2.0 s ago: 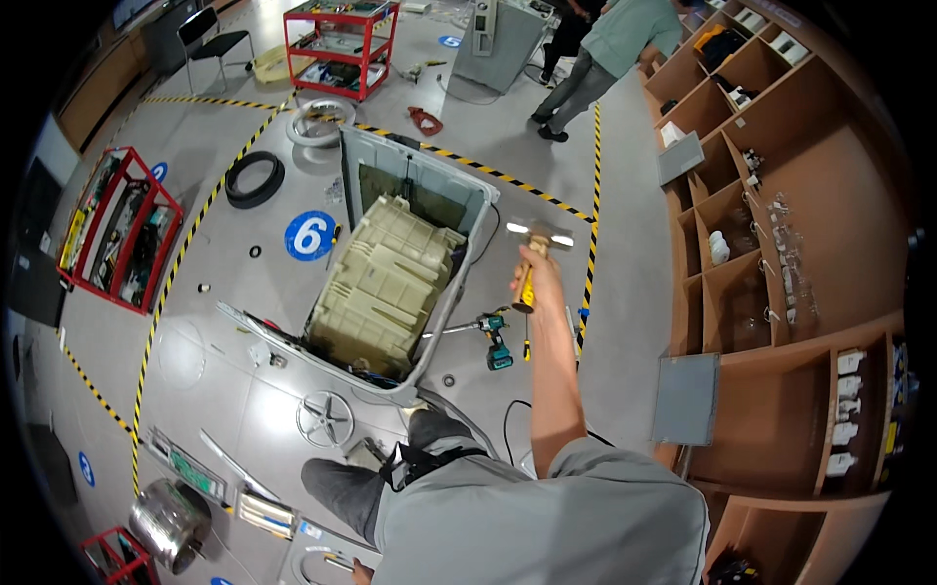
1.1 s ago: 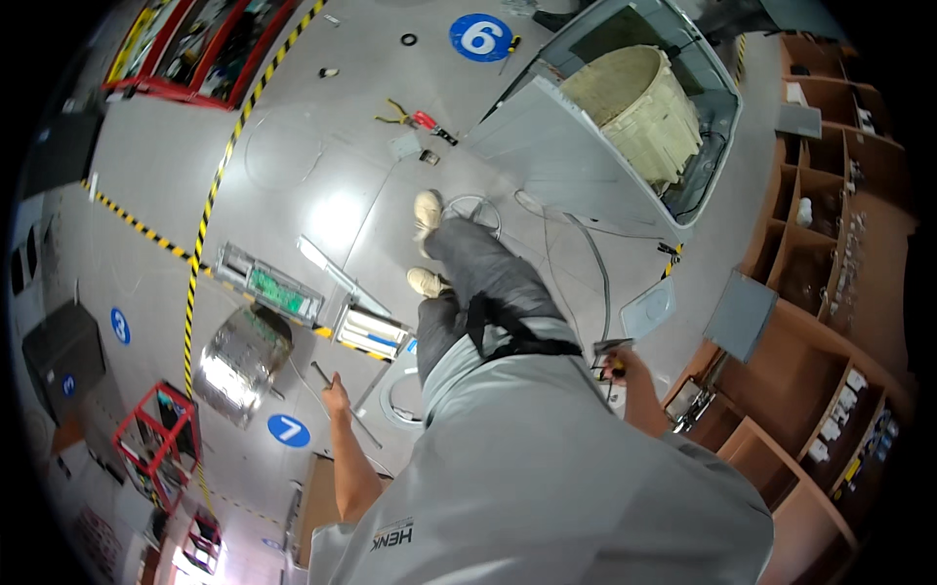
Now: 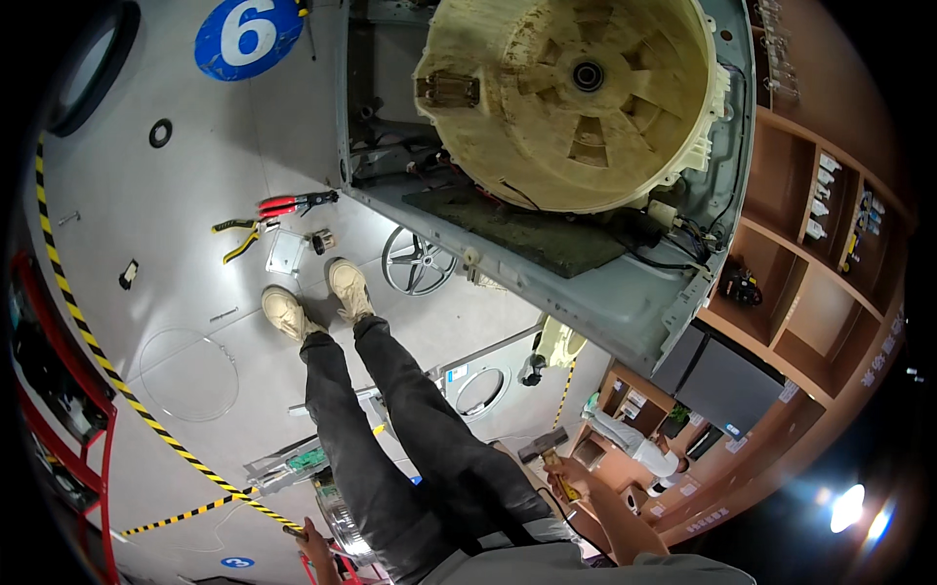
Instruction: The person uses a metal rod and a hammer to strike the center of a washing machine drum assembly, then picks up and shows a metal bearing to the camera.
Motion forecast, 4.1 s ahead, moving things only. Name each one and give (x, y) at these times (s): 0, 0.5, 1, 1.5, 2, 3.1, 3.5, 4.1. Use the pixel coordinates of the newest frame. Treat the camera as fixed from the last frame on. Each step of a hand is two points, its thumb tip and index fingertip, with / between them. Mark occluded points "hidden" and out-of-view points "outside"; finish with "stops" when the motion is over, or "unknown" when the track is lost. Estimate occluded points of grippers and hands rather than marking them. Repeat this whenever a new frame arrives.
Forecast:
hammer with wooden handle: (553, 462) (537, 470) (554, 472) (548, 425) (517, 436) (539, 430) (544, 426) (531, 437)
long metal rod: (310, 540) (301, 529) (313, 528) (305, 520) (292, 532) (674, 446) (466, 407) (402, 483)
left hand: (304, 517)/(314, 538) (301, 509)/(310, 531) (310, 504)/(320, 527) (311, 501)/(318, 513) (289, 508)/(293, 516) (710, 420)/(693, 394) (473, 415)/(458, 422) (421, 467)/(419, 468)
right hand: (545, 466)/(548, 469) (528, 472)/(532, 474) (534, 455)/(537, 457) (540, 430)/(542, 435) (512, 432)/(507, 439) (538, 425)/(528, 432) (540, 418)/(529, 425) (527, 418)/(517, 425)

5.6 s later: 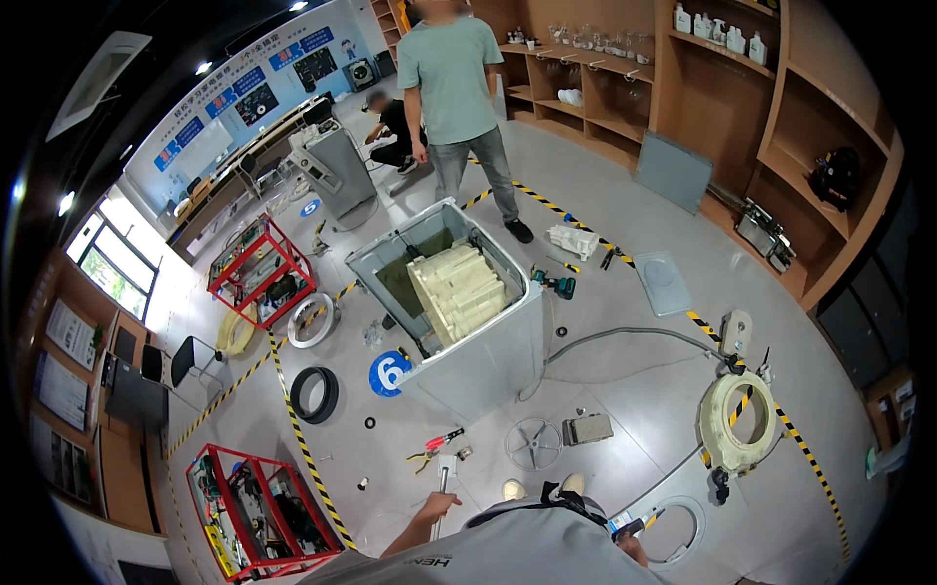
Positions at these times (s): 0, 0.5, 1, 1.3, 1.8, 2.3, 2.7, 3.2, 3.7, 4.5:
hammer with wooden handle: (628, 532) (626, 546) (629, 539) (628, 544) (628, 551) (621, 552) (621, 550) (623, 548) (620, 548) hidden
long metal rod: (441, 500) (435, 511) (440, 504) (441, 509) (446, 508) (441, 506) (438, 506) (440, 505) (439, 506) (438, 524)
right hand: (623, 531)/(617, 541) (616, 550)/(613, 554) (623, 539)/(616, 546) (617, 545)/(613, 551) (617, 561)/(617, 562) (609, 555)/(610, 561) (603, 559)/(603, 562) (615, 551)/(612, 559) (606, 555)/(608, 559) (626, 553)/(619, 567)

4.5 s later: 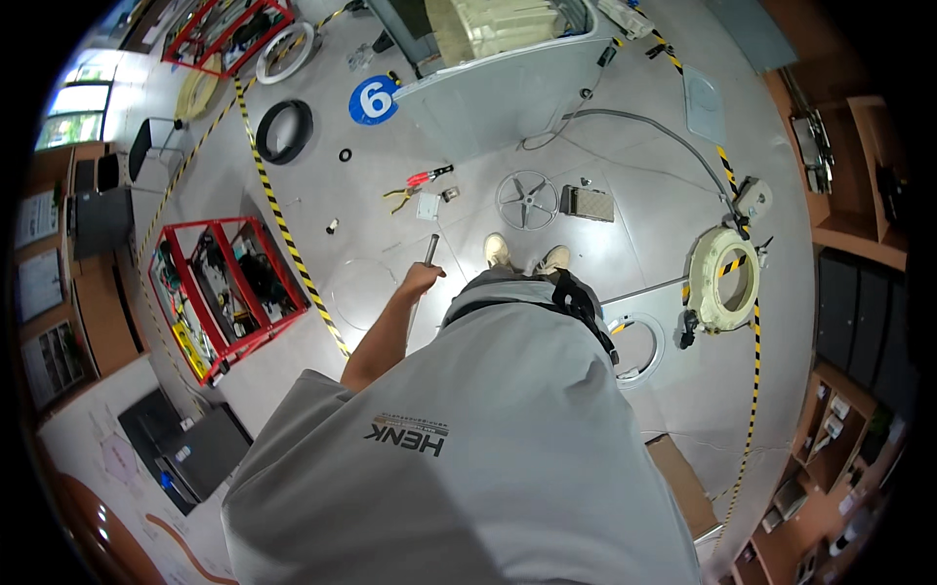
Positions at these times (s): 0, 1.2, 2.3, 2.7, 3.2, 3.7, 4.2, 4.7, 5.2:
hammer with wooden handle: hidden hidden (759, 262) (781, 109) (710, 31) (640, 31) (624, 36) stops
long metal rod: (420, 284) (473, 249) (625, 142) (671, 47) (633, 27) (593, 35) (583, 33) (568, 29) (561, 31)
left hand: (441, 273)/(442, 276) (498, 232)/(495, 239) (641, 147)/(633, 157) (684, 44)/(675, 54) (643, 25)/(640, 30) (596, 32)/(594, 36) (581, 29)/(582, 32) (571, 26)/(567, 30) (566, 29)/(561, 32)
right hand: (606, 363)/(593, 375) (634, 359)/(621, 374) (757, 258)/(754, 264) (779, 109)/(779, 114) (711, 32)/(710, 36) (641, 34)/(638, 36) (625, 40)/(619, 39) (625, 39)/(618, 38) (618, 36)/(615, 39)

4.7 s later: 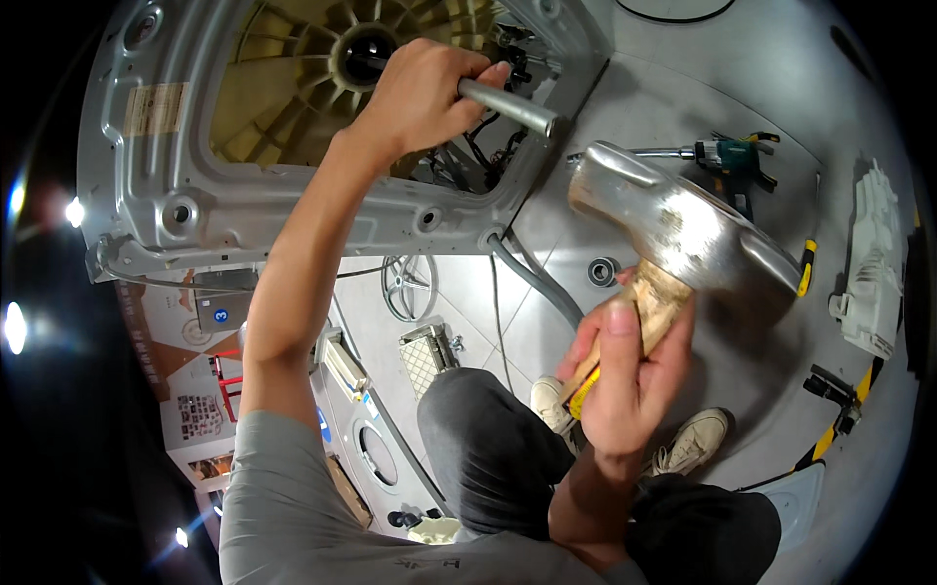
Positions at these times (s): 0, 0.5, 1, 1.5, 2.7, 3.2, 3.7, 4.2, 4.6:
hammer with wooden handle: (654, 297) (643, 255) (733, 394) (780, 411) (645, 218) (621, 191) (750, 335) (741, 296) (703, 276)
long metal rod: (451, 85) (464, 82) (475, 77) (471, 83) (458, 70) (469, 85) (433, 55) (452, 75) (443, 80)
left hand: (496, 79)/(457, 87) (501, 83)/(488, 84) (500, 90)/(496, 79) (495, 86)/(492, 77) (481, 87)/(487, 70) (484, 99)/(488, 82) (473, 47)/(466, 49) (488, 61)/(461, 74) (468, 56)/(455, 63)
right hand: (624, 305)/(631, 265) (606, 255)/(607, 255) (701, 392)/(695, 359) (723, 371)/(755, 346) (650, 307)/(679, 291) (650, 291)/(668, 293) (727, 336)/(726, 304) (743, 301)/(715, 282) (732, 321)/(711, 306)

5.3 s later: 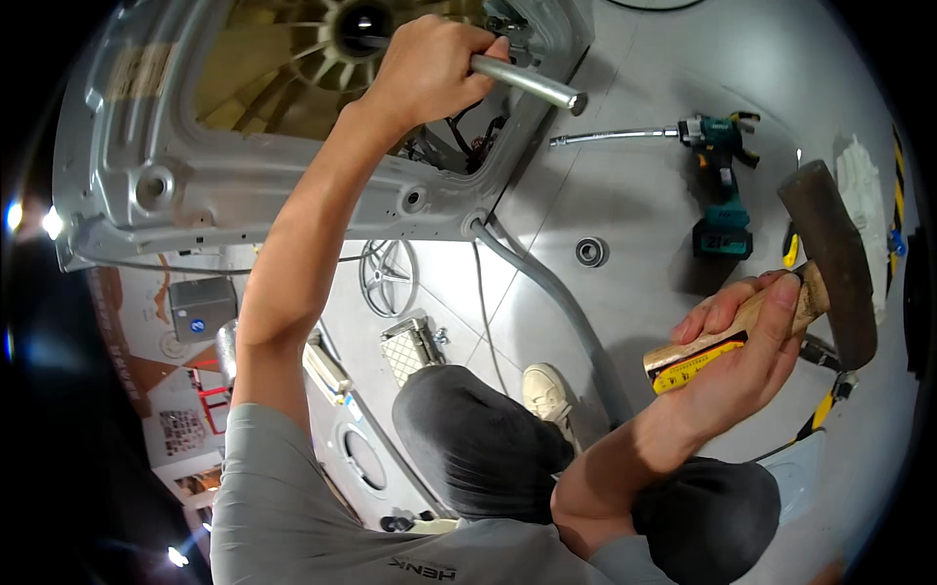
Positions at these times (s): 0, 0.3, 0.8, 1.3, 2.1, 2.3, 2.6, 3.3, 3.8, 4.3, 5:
hammer with wooden handle: (791, 300) (729, 284) (717, 282) (576, 180) (734, 308) (759, 301) hidden hidden hidden hidden (104, 517)
long metal rod: (461, 60) (456, 94) (447, 74) (405, 51) (496, 87) (504, 109) (511, 22) hidden hidden hidden hidden
left hand: (495, 56)/(478, 61) (494, 82)/(464, 92) (482, 59)/(446, 70) (421, 58)/(430, 47) (522, 93)/(514, 94) (554, 97)/(537, 106) outside/(544, 28) unknown
right hand: (795, 279)/(753, 283) (717, 271)/(693, 270) (711, 268)/(688, 274) (581, 203)/(581, 202) (724, 295)/(703, 302) (753, 284)/(739, 287) unknown

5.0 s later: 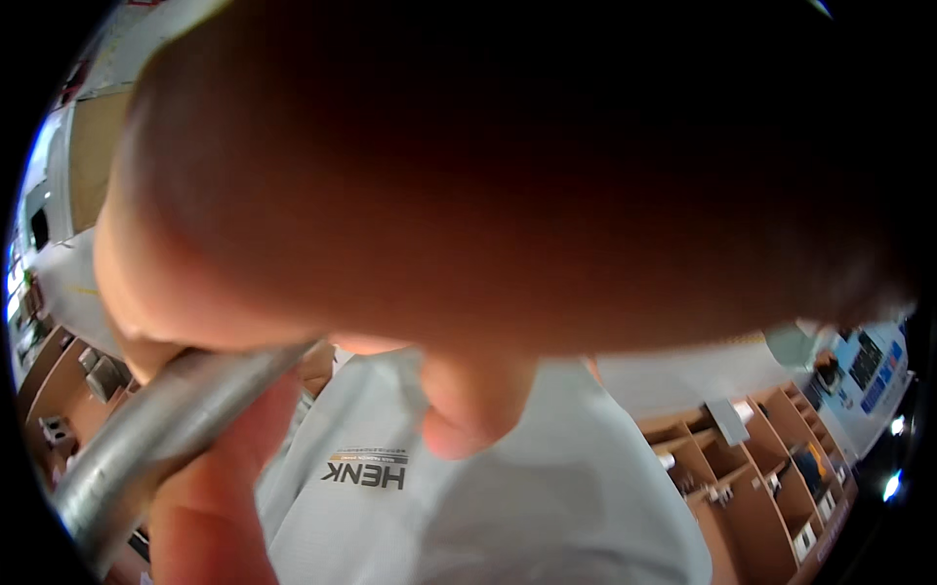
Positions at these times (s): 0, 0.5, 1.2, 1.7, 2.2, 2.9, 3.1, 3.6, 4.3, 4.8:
hammer with wooden handle: (615, 299) (596, 237) (535, 36) outside outside outside outside (628, 30) (610, 34) (637, 39)
long metal rod: (183, 417) hidden hidden hidden hidden outside outside (689, 28) stops
right hand: (569, 330)/(564, 339) (583, 232)/(580, 244) (502, 74)/(494, 83) (539, 25)/(530, 28) outside outside outside (592, 19)/(585, 23) (577, 23)/(571, 27) (594, 112)/(588, 127)

